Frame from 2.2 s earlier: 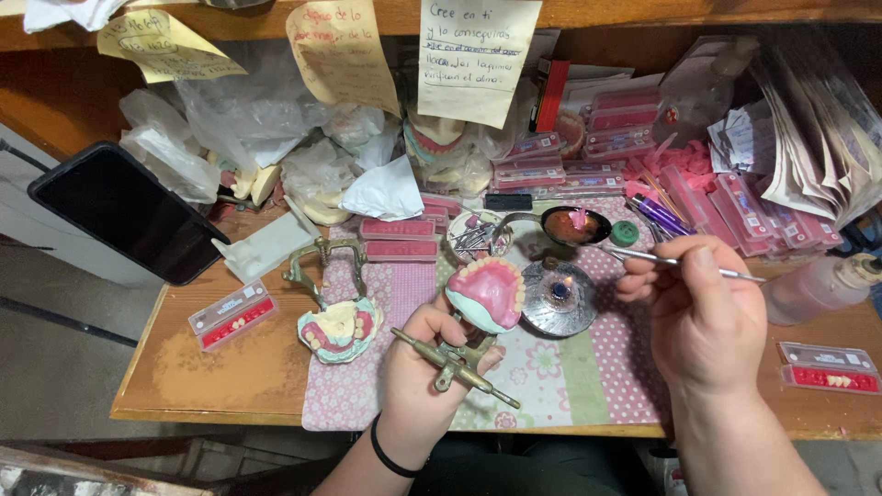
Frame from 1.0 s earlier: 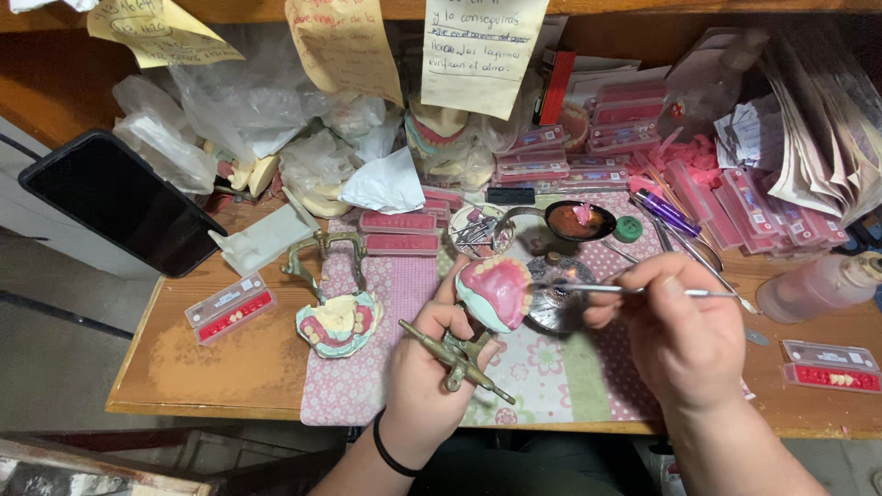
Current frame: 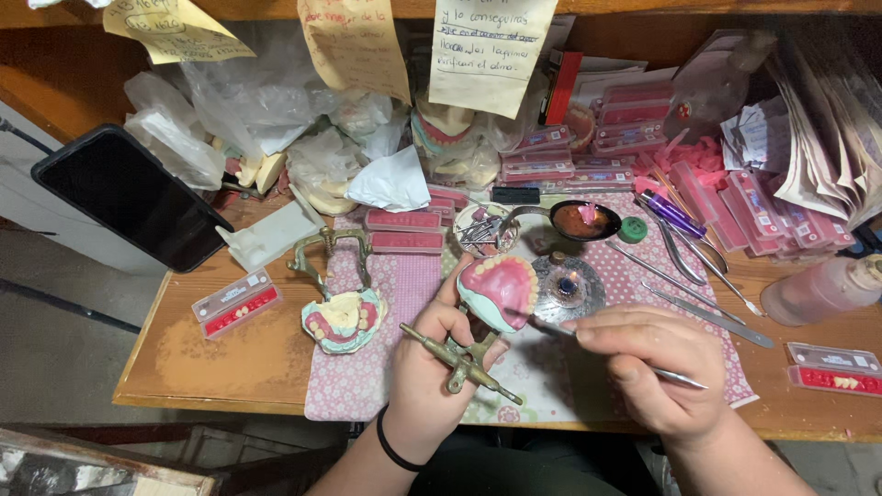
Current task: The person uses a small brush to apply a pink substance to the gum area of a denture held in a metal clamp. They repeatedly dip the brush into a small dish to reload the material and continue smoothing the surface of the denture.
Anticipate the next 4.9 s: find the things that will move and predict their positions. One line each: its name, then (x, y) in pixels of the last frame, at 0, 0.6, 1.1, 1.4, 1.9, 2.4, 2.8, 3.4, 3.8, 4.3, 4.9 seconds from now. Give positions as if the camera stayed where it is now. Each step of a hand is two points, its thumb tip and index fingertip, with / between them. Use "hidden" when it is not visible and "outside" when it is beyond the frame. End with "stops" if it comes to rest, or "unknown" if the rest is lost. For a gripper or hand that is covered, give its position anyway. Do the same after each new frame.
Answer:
upper denture cast on metal clamp arm: (489, 303) (489, 305) (485, 303) (483, 303) (483, 303) (488, 303) (492, 307) (489, 305) (493, 312) (495, 308) (517, 301)
thin metal wax applicator tool: (606, 350) (593, 362) (611, 369) (611, 366) (620, 330) (605, 321) (605, 320) (649, 294) (656, 282) (683, 275) (684, 250)
left hand: (504, 347)/(467, 346) (502, 346)/(467, 349) (504, 344)/(466, 344) (501, 345)/(464, 345) (502, 351)/(460, 341) (504, 353)/(462, 340) (506, 361)/(467, 340) (503, 358)/(463, 333) (491, 347)/(463, 319) (486, 346)/(461, 306) (496, 331)/(484, 260)
right hand: (618, 362)/(583, 344) (601, 387)/(571, 354) (627, 397)/(591, 365) (630, 393)/(593, 362) (648, 337)/(616, 324) (641, 313)/(612, 312) (639, 307)/(612, 313) (684, 287)/(653, 286) (688, 268)/(649, 275) (710, 263)/(675, 263) (720, 238)/(685, 241)

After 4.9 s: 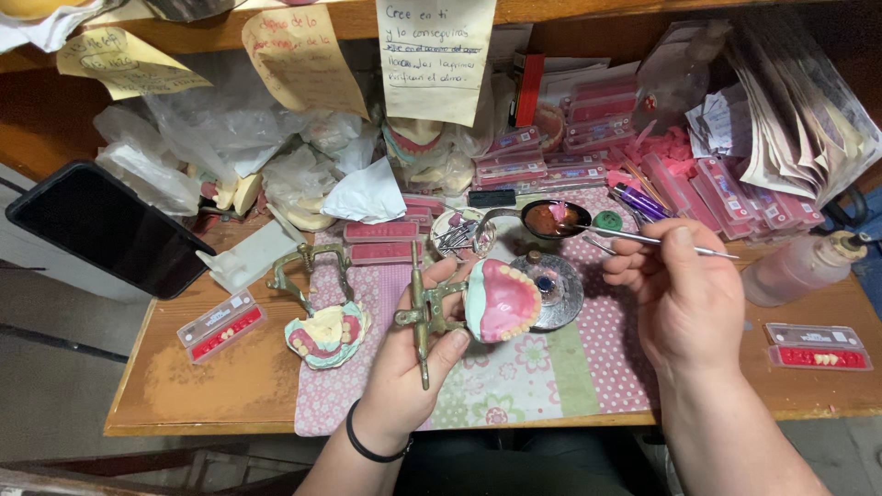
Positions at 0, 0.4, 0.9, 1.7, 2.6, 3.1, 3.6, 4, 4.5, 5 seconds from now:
thin metal wax applicator tool: (648, 240) (593, 304) (587, 318) (640, 233) (589, 308) (599, 325) (651, 240) (654, 255) (594, 335) (610, 341)
left hand: (466, 333)/(451, 265) (462, 334)/(452, 264) (460, 332)/(443, 257) (454, 330)/(431, 254) (447, 328)/(457, 294) (445, 325)/(455, 290) (440, 318)/(450, 286) (446, 322)/(446, 284) stops
right hand: (680, 226)/(649, 230) (629, 300)/(599, 297) (612, 318)/(584, 314) (662, 218)/(637, 223) (611, 317)/(583, 309) (623, 331)/(595, 326) (675, 224)/(639, 227) (676, 242)/(642, 244) (615, 348)/(586, 336) (633, 351)/(600, 340)

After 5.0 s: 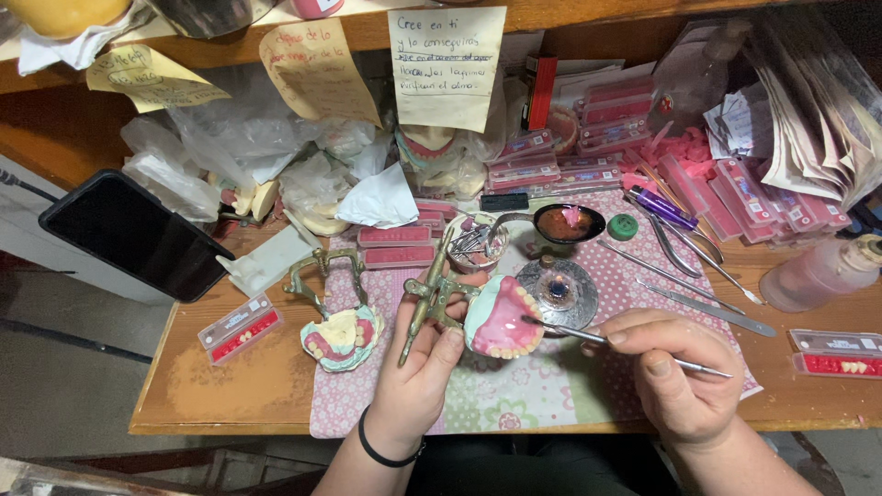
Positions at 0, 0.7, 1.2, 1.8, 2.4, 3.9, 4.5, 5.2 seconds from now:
upper denture cast on metal clamp arm: (488, 313) (478, 302) (479, 300) (477, 303) (474, 303) (472, 301) stops
thin metal wax applicator tool: (626, 347) (660, 251) (625, 330) (603, 353) (638, 328) (611, 353) (589, 379) (569, 374)
left hand: (460, 331)/(456, 287) (448, 318)/(433, 266) (452, 323)/(429, 272) (452, 326)/(429, 276) (449, 327)/(427, 277) (448, 329)/(426, 294) stops
right hand: (650, 359)/(616, 346) (679, 237)/(649, 239) (651, 345)/(618, 328) (626, 371)/(593, 355) (663, 348)/(633, 330) (635, 368)/(603, 353) (602, 410)/(573, 375) (578, 412)/(550, 366)

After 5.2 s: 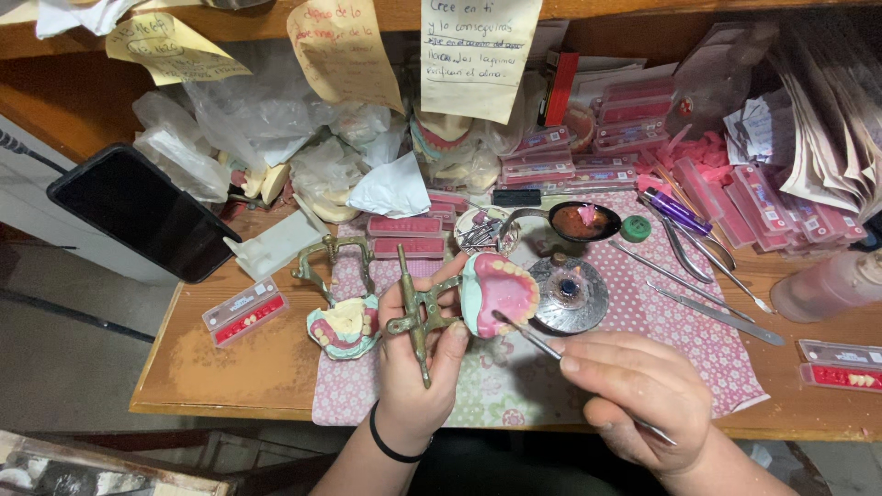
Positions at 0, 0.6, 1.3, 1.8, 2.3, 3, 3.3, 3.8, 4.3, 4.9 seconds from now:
upper denture cast on metal clamp arm: (482, 295) (481, 294) (479, 293) (480, 293) (484, 294) (489, 291) (489, 289) (487, 286) (485, 294) (461, 292)
thin metal wax applicator tool: (584, 376) (596, 386) (581, 390) (574, 383) (579, 373) (694, 261) (703, 269) (696, 288) (653, 310) (658, 315)
left hand: (457, 323)/(434, 287) (458, 323)/(431, 281) (457, 322)/(430, 281) (458, 323)/(433, 282) (463, 323)/(436, 283) (465, 323)/(436, 276) (466, 322)/(434, 270) (466, 319)/(428, 269) (457, 307)/(439, 263) (432, 292)/(449, 272)
right hand: (594, 416)/(565, 368) (608, 425)/(576, 379) (596, 437)/(565, 382) (586, 429)/(557, 375) (590, 410)/(561, 363) (715, 259)/(695, 253) (720, 264)/(703, 260) (707, 343)/(693, 294) (676, 323)/(657, 313) (675, 328)/(671, 298)

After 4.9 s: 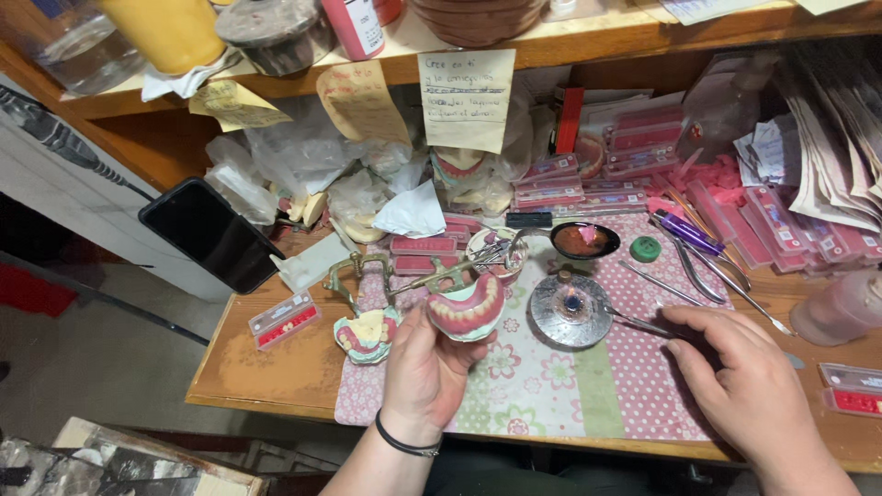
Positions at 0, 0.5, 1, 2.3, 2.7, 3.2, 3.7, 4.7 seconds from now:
upper denture cast on metal clamp arm: (463, 303) (468, 315) (471, 340) (460, 350) (459, 336) (441, 337) (289, 353) (385, 333)
lower denture cast on metal articulator frame: (367, 327) (367, 327) (367, 327) (367, 327) (367, 327) (367, 327) (367, 327) (438, 335)
left hand: (435, 302)/(454, 286) (436, 307)/(460, 290) (431, 309)/(459, 287) (418, 313)/(427, 304) (410, 314)/(428, 318) (387, 325)/(412, 318) (233, 360)/(226, 351) (343, 324)/(343, 317)
right hand: (672, 344)/(669, 315) (671, 350)/(670, 313) (670, 349)/(671, 312) (662, 349)/(664, 314) (667, 349)/(671, 312) (676, 343)/(679, 311) (398, 392)/(404, 323) (431, 383)/(444, 314)

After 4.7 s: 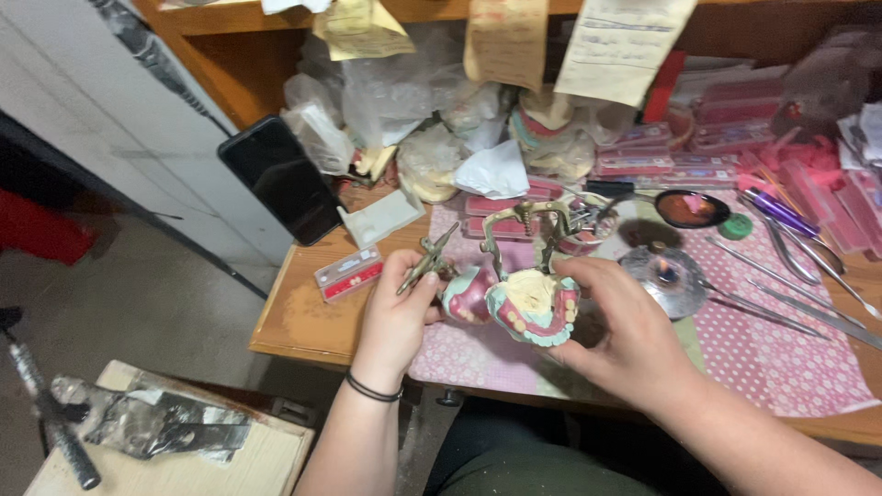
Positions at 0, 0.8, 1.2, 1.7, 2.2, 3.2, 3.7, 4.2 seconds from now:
upper denture cast on metal clamp arm: (463, 292) (458, 270) stops
thin metal wax applicator tool: (762, 311) (762, 311) (762, 311) (754, 310) (744, 314) (760, 285) (776, 279) (802, 247)
lower denture cast on metal articulator frame: (532, 295) (590, 298) (589, 294) (595, 265) stops
left hand: (432, 278)/(430, 270) (440, 271)/(431, 246) (628, 354)/(566, 251) (626, 327)/(578, 242) (616, 310)/(573, 229) stops
right hand: (540, 339)/(558, 270) (605, 336)/(642, 275) (609, 330)/(639, 268) (766, 329)/(777, 322) (733, 315)/(741, 295) (775, 273)/(737, 272) (800, 270)/(766, 268) (816, 229)/(790, 231)

